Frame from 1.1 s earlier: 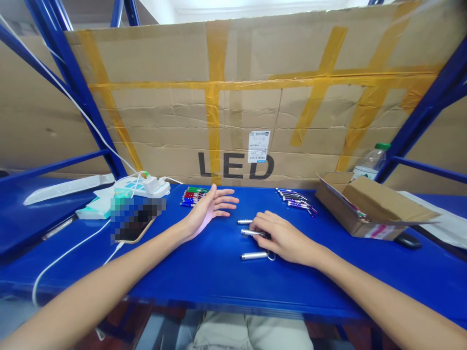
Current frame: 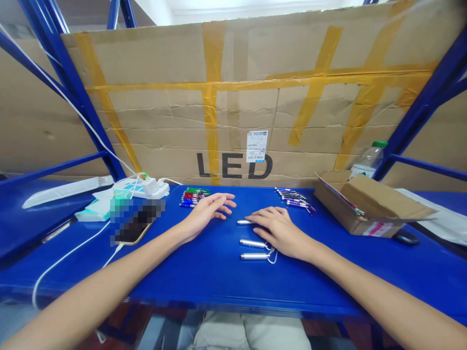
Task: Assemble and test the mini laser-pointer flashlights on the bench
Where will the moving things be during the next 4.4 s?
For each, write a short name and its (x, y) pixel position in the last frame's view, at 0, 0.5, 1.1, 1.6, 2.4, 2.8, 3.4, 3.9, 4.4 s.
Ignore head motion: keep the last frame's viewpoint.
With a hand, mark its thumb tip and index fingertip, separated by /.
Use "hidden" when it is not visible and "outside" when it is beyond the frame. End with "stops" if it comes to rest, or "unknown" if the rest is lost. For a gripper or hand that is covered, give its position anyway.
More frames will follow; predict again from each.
silver laser-pointer flashlight: (246, 223) (259, 215) (259, 216) (259, 224) (259, 224) (258, 220) (257, 217) stops
left hand: (230, 195)/(235, 197) (223, 186)/(233, 194) (212, 180)/(232, 193) stops
right hand: (255, 226)/(245, 222) (258, 216)/(257, 213) (256, 216)/(251, 218) (254, 224)/(251, 226) (256, 225)/(252, 227) (255, 221)/(250, 220) (256, 221)/(248, 216) (256, 220)/(248, 214) (255, 223)/(244, 215)

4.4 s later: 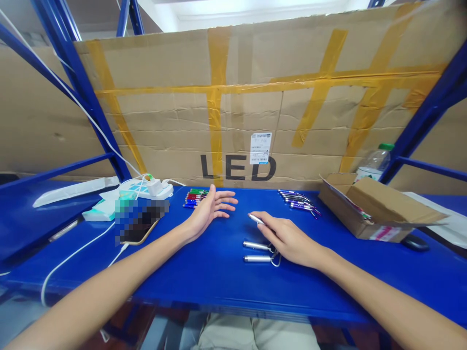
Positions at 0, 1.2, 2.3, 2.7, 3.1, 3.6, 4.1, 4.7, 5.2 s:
silver laser-pointer flashlight: (258, 220) (254, 240) hidden hidden hidden hidden hidden hidden hidden
left hand: (216, 182)/(236, 195) (218, 182)/(236, 195) (219, 183)/(236, 196) (233, 200)/(238, 201) (194, 204)/(202, 197) (181, 205)/(189, 195) (177, 206)/(186, 198) (187, 205)/(196, 201) (186, 204)/(192, 200)
right hand: (258, 225)/(247, 217) (250, 265)/(243, 240) (311, 211)/(301, 208) (309, 209)/(299, 204) (294, 214)/(289, 210) (290, 218)/(286, 214) (289, 217)/(285, 212) (285, 216)/(284, 210) (284, 216)/(284, 210)

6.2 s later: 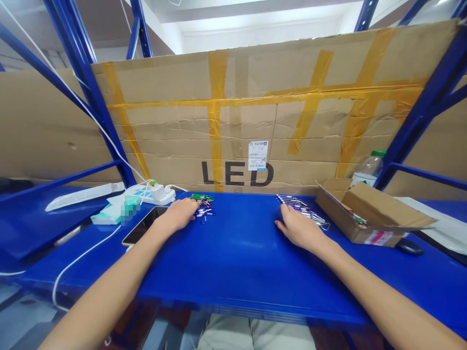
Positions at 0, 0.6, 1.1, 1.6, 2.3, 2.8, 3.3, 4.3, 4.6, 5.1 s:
left hand: (191, 215)/(195, 211) (240, 237)/(243, 228) (239, 238)/(241, 227) (241, 238)/(240, 229) (238, 236)/(240, 228) (236, 237)/(238, 228) (236, 237)/(228, 232) (237, 237)/(238, 229) stops
right hand: (278, 220)/(280, 216) (251, 243)/(250, 235) (252, 239)/(250, 236) (252, 240)/(244, 224) (256, 231)/(257, 234) (262, 228)/(264, 233) (258, 231)/(257, 226) (251, 236)/(246, 230) stops

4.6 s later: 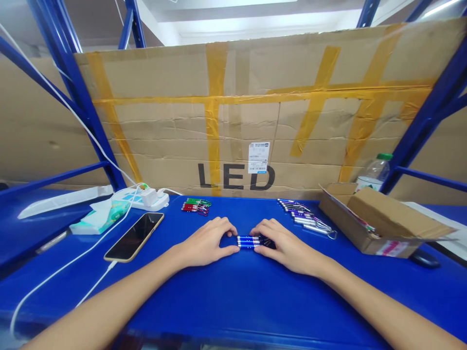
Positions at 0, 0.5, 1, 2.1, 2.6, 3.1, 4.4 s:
blue laser-pointer flashlight: (248, 238) (247, 239) (247, 239) (247, 239) (248, 239) (247, 239) (262, 225)
left hand: (237, 248)/(237, 237) (239, 248)/(238, 239) (240, 249)/(238, 240) (240, 248)/(238, 240) (240, 249)/(238, 240) (239, 248)/(238, 238) (231, 210)/(235, 213)
right hand: (254, 246)/(248, 238) (253, 246)/(249, 240) (254, 247)/(249, 241) (255, 244)/(250, 242) (255, 246)/(248, 239) (253, 248)/(250, 244) (259, 230)/(255, 225)

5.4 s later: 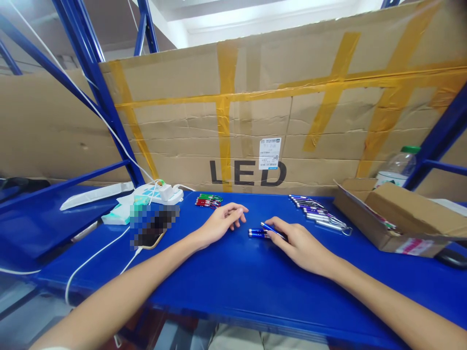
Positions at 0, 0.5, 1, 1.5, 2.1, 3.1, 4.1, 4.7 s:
left hand: (247, 208)/(249, 213) (241, 201)/(246, 210) (235, 195)/(245, 206) (237, 197)/(246, 209) (238, 197)/(246, 210) (229, 192)/(248, 200) (229, 192)/(247, 196) (229, 192)/(246, 195)

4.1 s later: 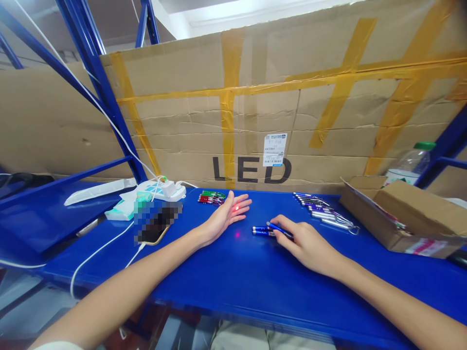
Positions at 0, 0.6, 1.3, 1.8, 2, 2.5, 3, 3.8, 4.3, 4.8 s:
blue laser-pointer flashlight: (263, 228) (263, 228) (263, 228) (263, 228) (263, 228) (273, 231) (274, 237) stops
right hand: (273, 230)/(269, 230) (273, 230)/(268, 229) (273, 232)/(269, 234) (273, 230)/(269, 231) (274, 238)/(276, 244) (274, 235)/(270, 236) (271, 238)/(266, 238) (271, 238)/(264, 238) (271, 237)/(265, 237) (271, 235)/(263, 232)

